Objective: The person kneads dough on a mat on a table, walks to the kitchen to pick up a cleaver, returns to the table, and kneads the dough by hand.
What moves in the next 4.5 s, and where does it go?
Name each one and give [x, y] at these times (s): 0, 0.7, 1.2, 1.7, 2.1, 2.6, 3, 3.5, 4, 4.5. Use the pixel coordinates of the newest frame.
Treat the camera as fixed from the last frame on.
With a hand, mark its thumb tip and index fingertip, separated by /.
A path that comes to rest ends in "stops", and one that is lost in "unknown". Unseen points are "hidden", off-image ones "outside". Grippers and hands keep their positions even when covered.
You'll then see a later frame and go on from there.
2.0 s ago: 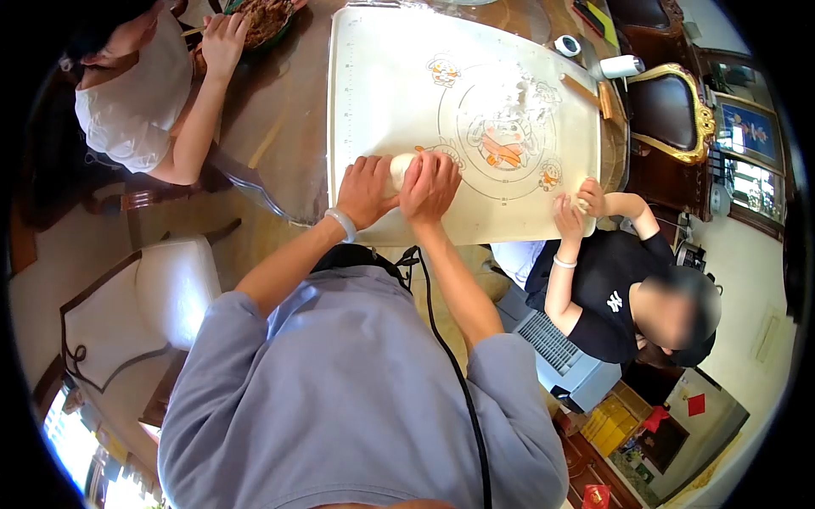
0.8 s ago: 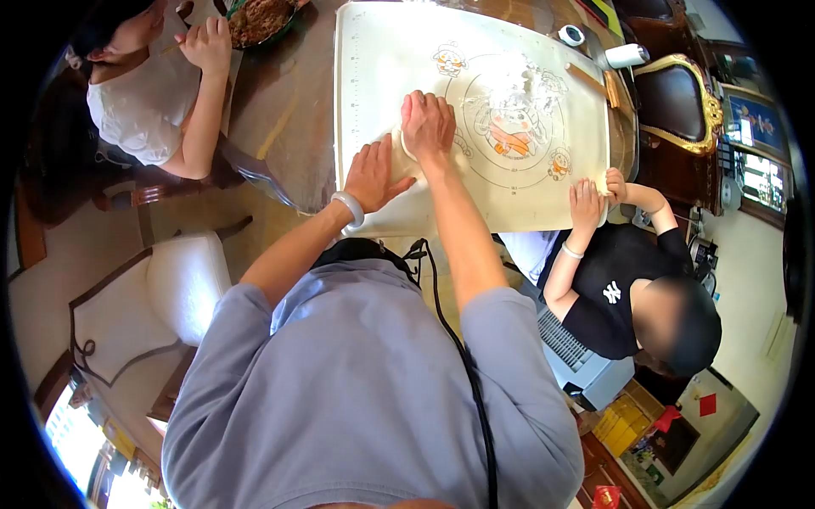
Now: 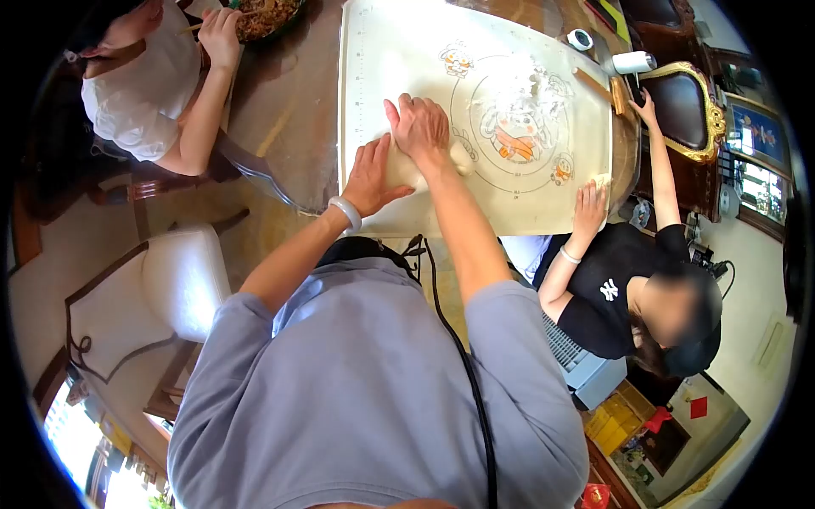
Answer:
large lump of white dough: [420, 163] [408, 147] [401, 148] [380, 167] [393, 164] [408, 154] [405, 166] [423, 179] [420, 153] [417, 153]
left hand: [408, 190]/[388, 134] [407, 159]/[389, 127] [398, 158]/[390, 130] [373, 142]/[386, 136] [378, 141]/[383, 135] [370, 153]/[372, 159] [404, 139]/[403, 152] [466, 160]/[454, 123] [418, 109]/[417, 109] [425, 104]/[411, 108]
right hand: [388, 108]/[404, 113] [421, 137]/[428, 142] [418, 111]/[425, 107] [381, 143]/[393, 133] [394, 104]/[416, 97] [404, 164]/[428, 133] [397, 169]/[443, 133] [431, 185]/[449, 166] [441, 101]/[430, 108] [429, 105]/[436, 107]

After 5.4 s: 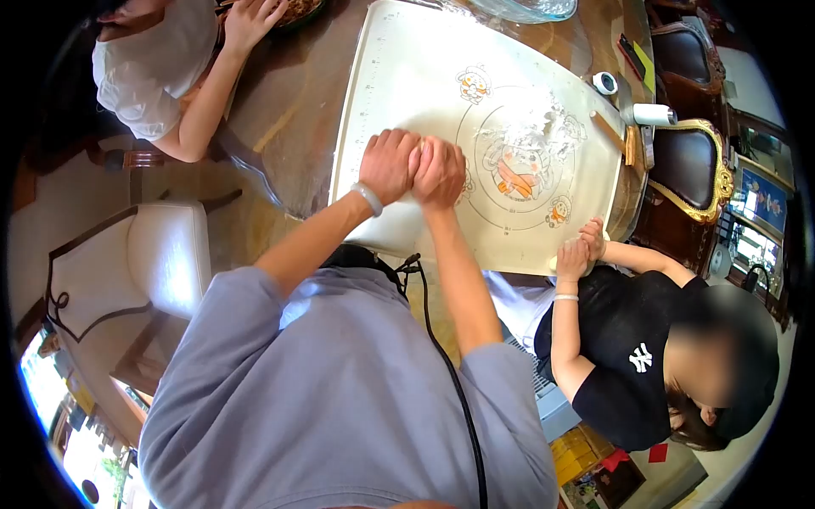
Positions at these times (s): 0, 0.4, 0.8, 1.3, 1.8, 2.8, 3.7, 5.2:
large lump of white dough: [407, 188] [420, 156] [420, 159] [420, 163] [402, 182] [411, 181] [387, 178] [365, 232]
left hand: [415, 151]/[416, 140] [429, 115]/[418, 118] [412, 189]/[418, 174] [430, 117]/[418, 127] [395, 153]/[402, 156] [411, 181]/[384, 137] [389, 170]/[372, 146] [373, 183]/[371, 163]
right hand: [421, 145]/[427, 138] [437, 108]/[438, 120] [421, 183]/[426, 174] [436, 113]/[442, 116] [400, 157]/[407, 152] [465, 154]/[447, 166] [400, 107]/[409, 127] [372, 194]/[375, 181]

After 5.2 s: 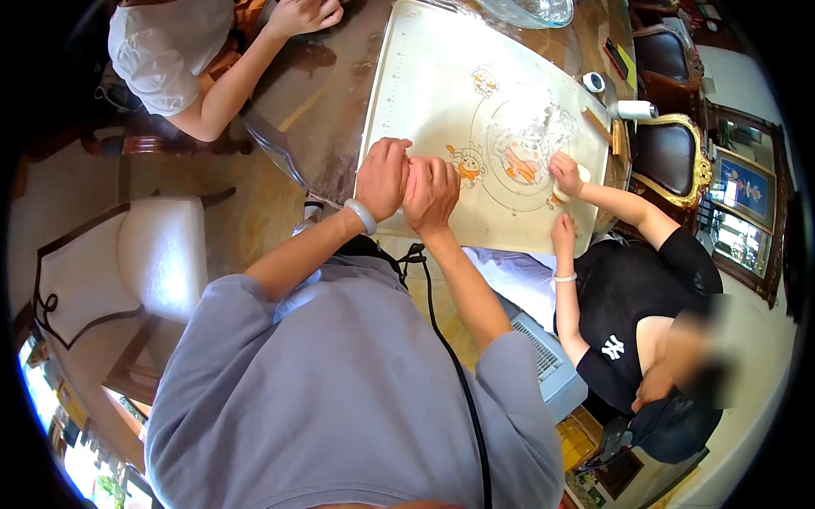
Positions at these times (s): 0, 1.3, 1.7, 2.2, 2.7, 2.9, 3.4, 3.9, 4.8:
large lump of white dough: [402, 204] [411, 184] [424, 168] [426, 184] [433, 183] [416, 206] [430, 175] [420, 200] [413, 209]
left hand: [410, 158]/[409, 140] [423, 148]/[419, 144] [425, 133]/[411, 140] [397, 170]/[407, 176] [442, 154]/[442, 146] [440, 171]/[437, 164] [449, 133]/[430, 141] [428, 180]/[427, 171] [425, 173]/[428, 165]
right hand: [412, 167]/[415, 155] [428, 141]/[434, 134] [465, 145]/[471, 146] [453, 143]/[457, 138] [460, 150]/[452, 158] [448, 165]/[447, 170] [457, 129]/[453, 143] [439, 173]/[444, 167] [435, 166]/[437, 158]

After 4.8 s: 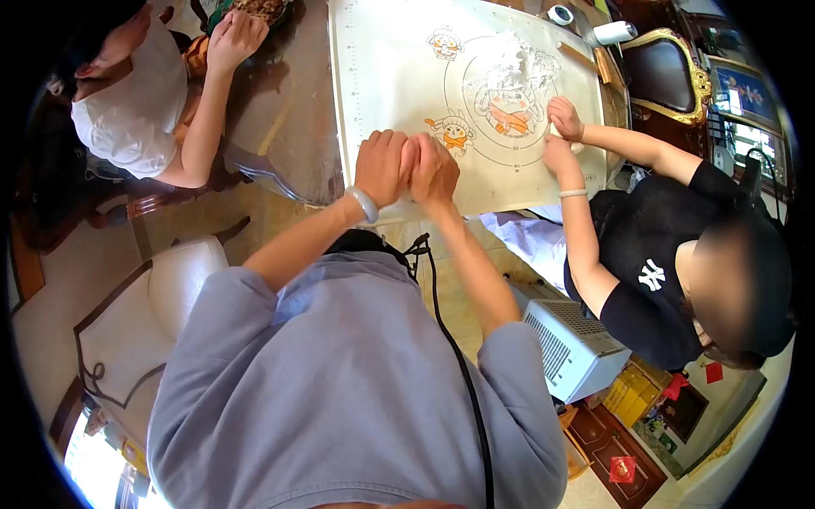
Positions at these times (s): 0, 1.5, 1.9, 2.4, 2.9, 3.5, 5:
large lump of white dough: [402, 193] [387, 149] [385, 158] [393, 159] [387, 164] [379, 173] [392, 161]
left hand: [404, 154]/[406, 145] [374, 132]/[368, 119] [384, 117]/[380, 116] [382, 122]/[378, 132] [389, 126]/[385, 122] [367, 146]/[374, 136] [391, 123]/[387, 118]
right hand: [410, 145]/[412, 136] [386, 104]/[399, 123] [395, 113]/[396, 107] [400, 120]/[402, 128] [397, 123]/[396, 112] [372, 156]/[383, 142] [390, 118]/[396, 108]

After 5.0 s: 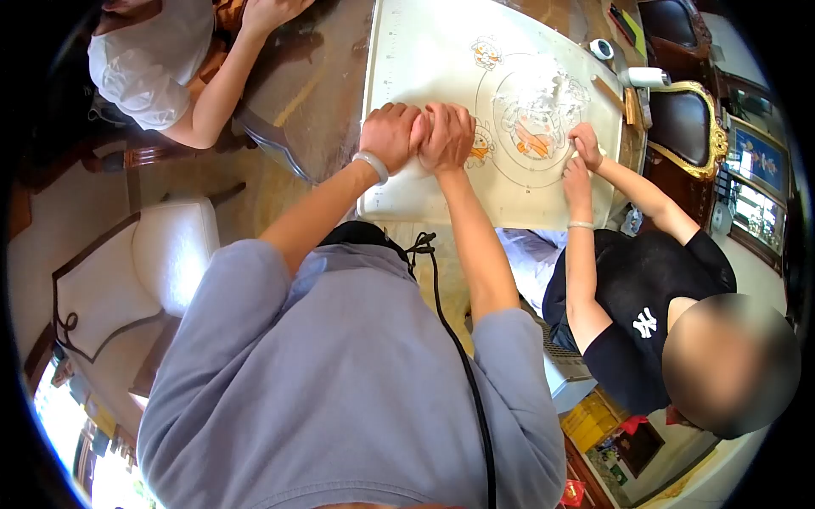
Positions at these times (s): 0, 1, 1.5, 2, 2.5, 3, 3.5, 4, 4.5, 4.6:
large lump of white dough: [413, 160] [421, 135] [400, 142] [412, 142] [410, 161] [424, 138] [418, 154] [421, 146] [425, 140] [426, 140]
left hand: [421, 122]/[416, 115] [419, 143]/[403, 112] [399, 147]/[388, 116] [396, 121]/[387, 115] [416, 125]/[412, 117] [418, 113]/[408, 120] [418, 138]/[415, 125] [427, 128]/[416, 123] [420, 137]/[413, 120] [420, 131]/[412, 118]
right hand: [420, 116]/[428, 108] [449, 93]/[445, 95] [413, 98]/[422, 100] [441, 79]/[425, 105] [423, 114]/[423, 101] [431, 98]/[432, 111] [424, 125]/[424, 113] [433, 102]/[429, 114] [417, 122]/[423, 111] [418, 119]/[423, 108]

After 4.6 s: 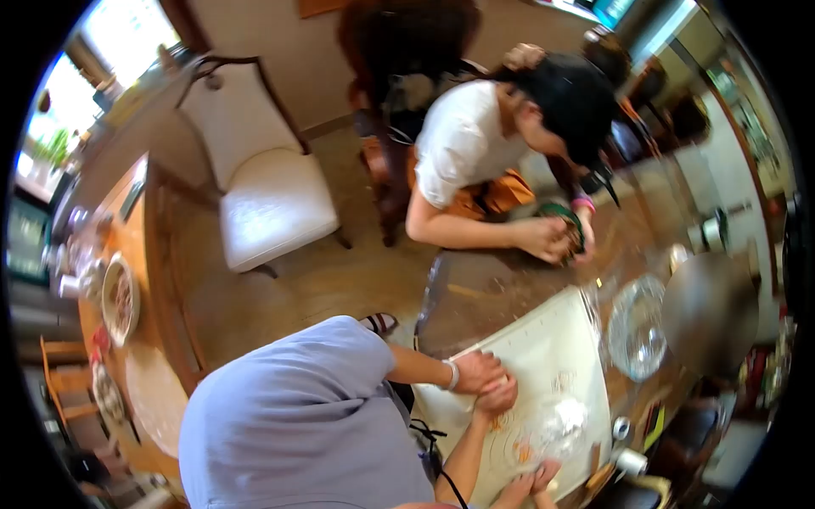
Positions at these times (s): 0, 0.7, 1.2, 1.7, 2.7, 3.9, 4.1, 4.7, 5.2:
large lump of white dough: [489, 391] [494, 395] [485, 394] [478, 392] [478, 396] [484, 397] [480, 395] [482, 393] [462, 401]
left hand: [494, 385]/[498, 375] [493, 387]/[497, 364] [505, 368]/[510, 354] [518, 375]/[509, 371] [511, 389]/[510, 380] [508, 386]/[514, 374] [505, 393]/[508, 386] [517, 388]/[508, 380] [504, 388]/[505, 381]
right hand: [499, 378]/[506, 375] [496, 410]/[503, 408] [514, 412]/[513, 409] [515, 385]/[509, 388] [516, 390]/[517, 390] [494, 409]/[508, 408] [502, 396]/[510, 393] [511, 391]/[509, 394] [496, 395]/[498, 398]

